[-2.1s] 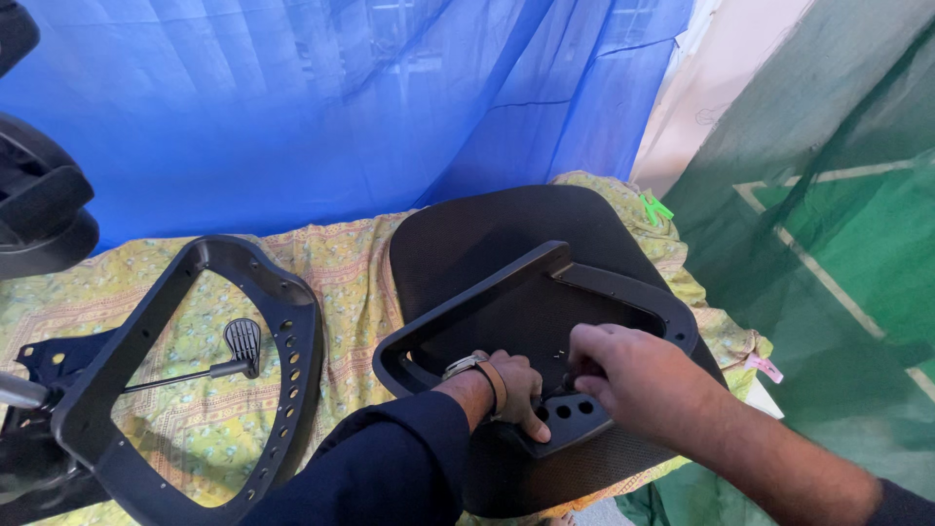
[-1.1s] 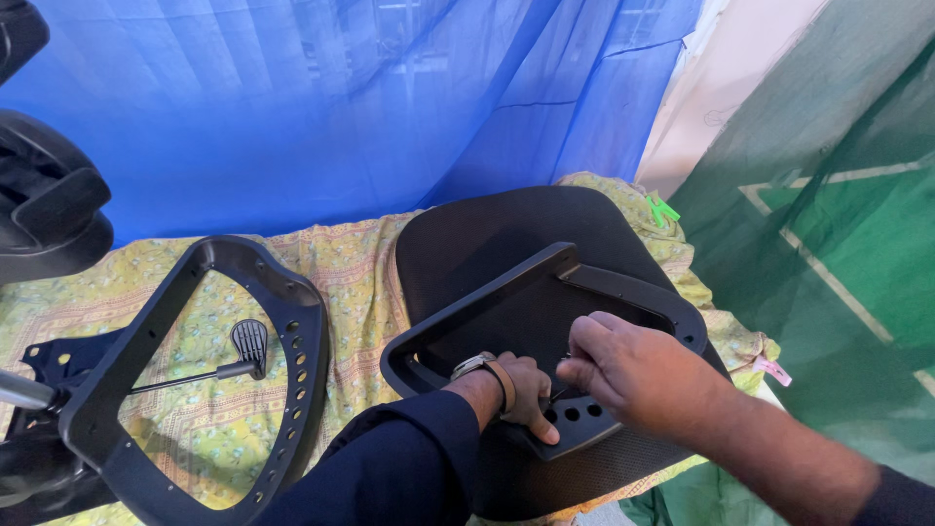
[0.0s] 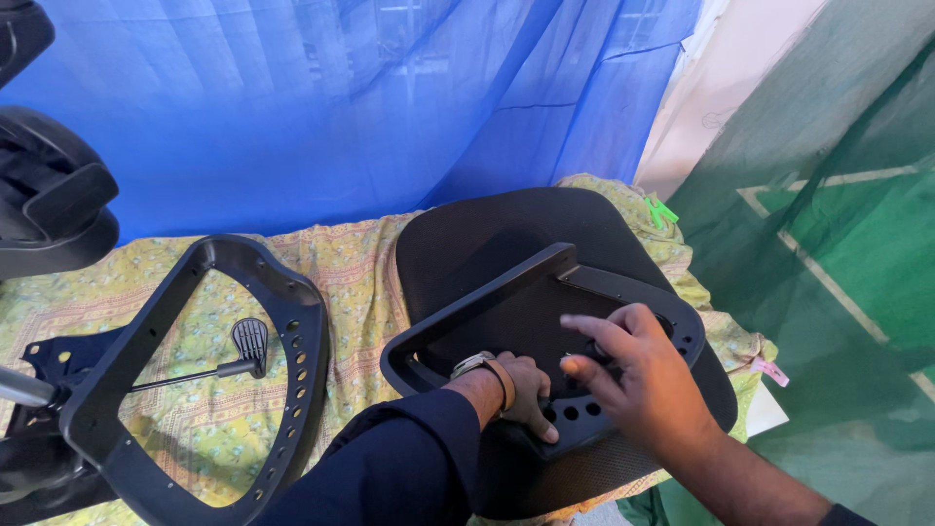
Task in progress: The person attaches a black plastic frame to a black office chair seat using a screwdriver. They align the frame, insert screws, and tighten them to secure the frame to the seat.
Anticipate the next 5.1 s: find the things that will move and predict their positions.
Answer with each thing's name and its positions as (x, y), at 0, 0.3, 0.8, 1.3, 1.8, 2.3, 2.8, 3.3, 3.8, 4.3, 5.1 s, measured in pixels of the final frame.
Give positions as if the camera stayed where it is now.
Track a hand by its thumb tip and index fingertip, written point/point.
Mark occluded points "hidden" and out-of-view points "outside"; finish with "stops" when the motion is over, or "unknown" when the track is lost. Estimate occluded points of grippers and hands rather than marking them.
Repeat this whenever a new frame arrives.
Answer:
screwdriver with dark red handle: (587, 362) (583, 360) (584, 362) (579, 377) (582, 363) (578, 381) (553, 404) (573, 385) (600, 359) (600, 364) (587, 369)
left hand: (558, 444)/(546, 402) (558, 445)/(546, 402) (553, 446)/(540, 403) (552, 447)/(541, 401) (554, 447)/(542, 399) (554, 447)/(542, 404) (562, 433)/(546, 385) (583, 410)/(544, 390) (570, 383)/(546, 386) (536, 421)/(538, 392) (545, 435)/(537, 408)
right hand: (565, 371)/(571, 314) (590, 365)/(588, 319) (600, 352)/(586, 309) (608, 325)/(602, 363) (568, 357)/(582, 330) (555, 395)/(556, 373) (543, 410)/(540, 392) (575, 374)/(567, 368) (632, 338)/(629, 339) (619, 342)/(624, 319) (588, 361)/(595, 340)

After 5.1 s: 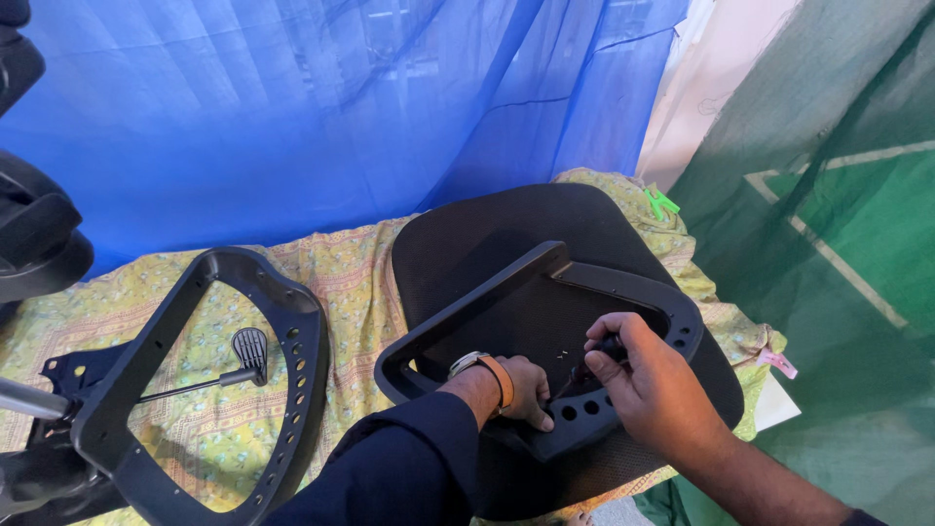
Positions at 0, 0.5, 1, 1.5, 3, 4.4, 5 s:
screwdriver with dark red handle: (589, 364) (590, 363) (576, 343) (567, 355) (572, 352) (567, 337) (555, 347)
right hand: (589, 356)/(596, 335) (593, 353)/(598, 333) (565, 363)/(566, 309) (553, 345)/(546, 308) (584, 338)/(565, 309) (561, 302)/(566, 277) (554, 333)/(558, 299)

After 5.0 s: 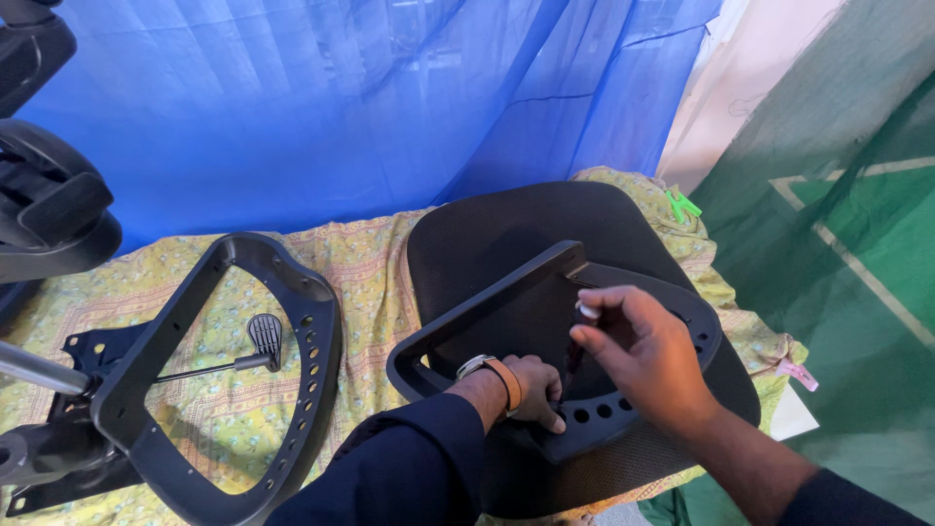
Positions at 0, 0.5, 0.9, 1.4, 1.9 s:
screwdriver with dark red handle: (577, 348) (586, 366) (590, 367) (594, 354) (590, 354)
right hand: (577, 334)/(582, 298) (586, 348)/(589, 324) (591, 346)/(587, 317) (598, 346)/(595, 303) (597, 351)/(586, 313)

